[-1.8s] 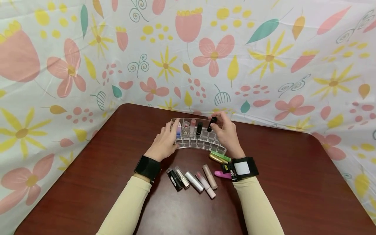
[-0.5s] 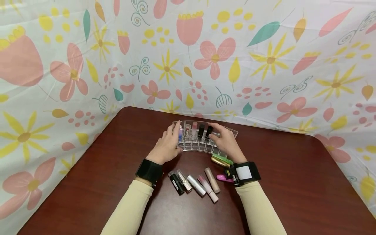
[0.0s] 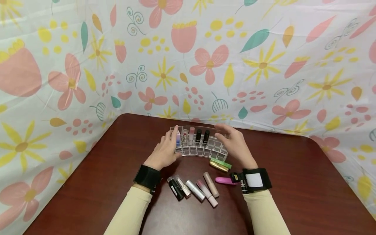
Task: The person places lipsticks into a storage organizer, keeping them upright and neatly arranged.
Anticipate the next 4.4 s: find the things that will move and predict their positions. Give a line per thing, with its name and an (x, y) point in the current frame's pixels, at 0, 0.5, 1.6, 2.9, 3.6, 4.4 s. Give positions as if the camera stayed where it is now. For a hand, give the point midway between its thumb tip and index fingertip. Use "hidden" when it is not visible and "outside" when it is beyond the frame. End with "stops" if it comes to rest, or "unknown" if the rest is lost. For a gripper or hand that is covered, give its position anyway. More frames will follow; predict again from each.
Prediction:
gold lipstick: (219, 166) (219, 166) (225, 167) (218, 159) (220, 150) (218, 149)
left hand: (185, 140) (186, 139) (227, 177) (222, 156) (220, 148) (217, 151)
right hand: (221, 130) (229, 138) (227, 172) (227, 161) (228, 155) (230, 154)

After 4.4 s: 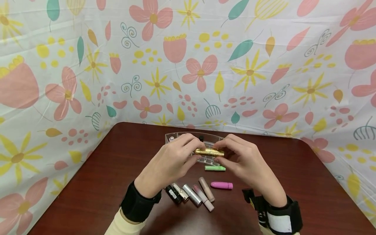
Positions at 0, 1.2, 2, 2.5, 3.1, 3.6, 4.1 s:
gold lipstick: (209, 152) (206, 153) (206, 153) (204, 156) (207, 148) (204, 151) (222, 139)
left hand: (207, 154) (209, 156) (207, 155) (208, 146) (214, 150) (211, 151) (204, 156)
right hand: (219, 156) (216, 158) (217, 157) (212, 150) (213, 141) (208, 143) (229, 133)

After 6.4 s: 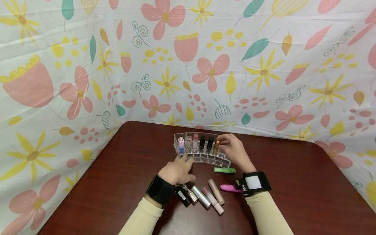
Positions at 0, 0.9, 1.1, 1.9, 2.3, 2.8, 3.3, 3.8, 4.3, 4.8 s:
green lipstick: (224, 170) (224, 170) (224, 170) (224, 170) (227, 170) (227, 172) (226, 169) (228, 155) (229, 151) (231, 156)
right hand: (224, 144) (235, 138) (239, 144) (237, 168) (234, 171) (234, 173) (235, 170) (236, 158) (238, 152) (241, 157)

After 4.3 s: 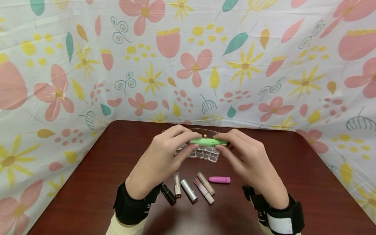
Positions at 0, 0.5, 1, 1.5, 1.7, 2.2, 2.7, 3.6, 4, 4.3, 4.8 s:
green lipstick: (209, 142) (207, 146) (209, 150) (218, 155) (215, 155) (212, 154) (208, 149) (209, 146) (208, 145) (214, 137) (214, 136)
left hand: (206, 144) (205, 145) (209, 152) (216, 156) (212, 155) (212, 155) (214, 141) (219, 144) (219, 144) (208, 142) (196, 153)
right hand: (220, 144) (220, 148) (220, 150) (224, 157) (226, 157) (222, 158) (215, 144) (213, 137) (213, 134) (219, 129) (219, 132)

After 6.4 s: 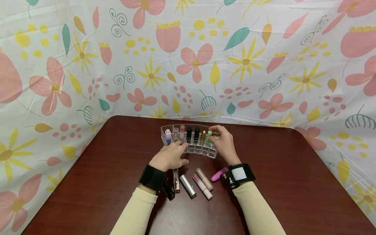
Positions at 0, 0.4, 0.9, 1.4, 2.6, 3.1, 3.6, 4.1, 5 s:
bright pink lipstick: (219, 174) (219, 174) (219, 174) (219, 174) (219, 174) (224, 171) (223, 171) (222, 170) (211, 146)
left hand: (195, 153) (195, 153) (200, 150) (218, 152) (226, 173) (224, 175) (223, 175) (220, 171) (211, 148)
right hand: (214, 134) (215, 134) (219, 129) (224, 147) (230, 173) (230, 174) (226, 174) (227, 168) (220, 149)

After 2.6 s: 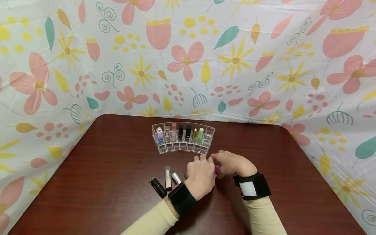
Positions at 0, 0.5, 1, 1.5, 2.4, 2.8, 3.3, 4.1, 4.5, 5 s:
bright pink lipstick: (217, 170) (215, 168) (214, 167) (213, 167) (201, 143) (197, 140) stops
left hand: (217, 170) (215, 172) (214, 172) (211, 168) (202, 145) (198, 143) (197, 143) (196, 143) (196, 141) (198, 132)
right hand: (221, 169) (221, 171) (218, 171) (218, 165) (211, 146) (210, 144) (209, 142) (208, 143) (208, 143) (200, 140)

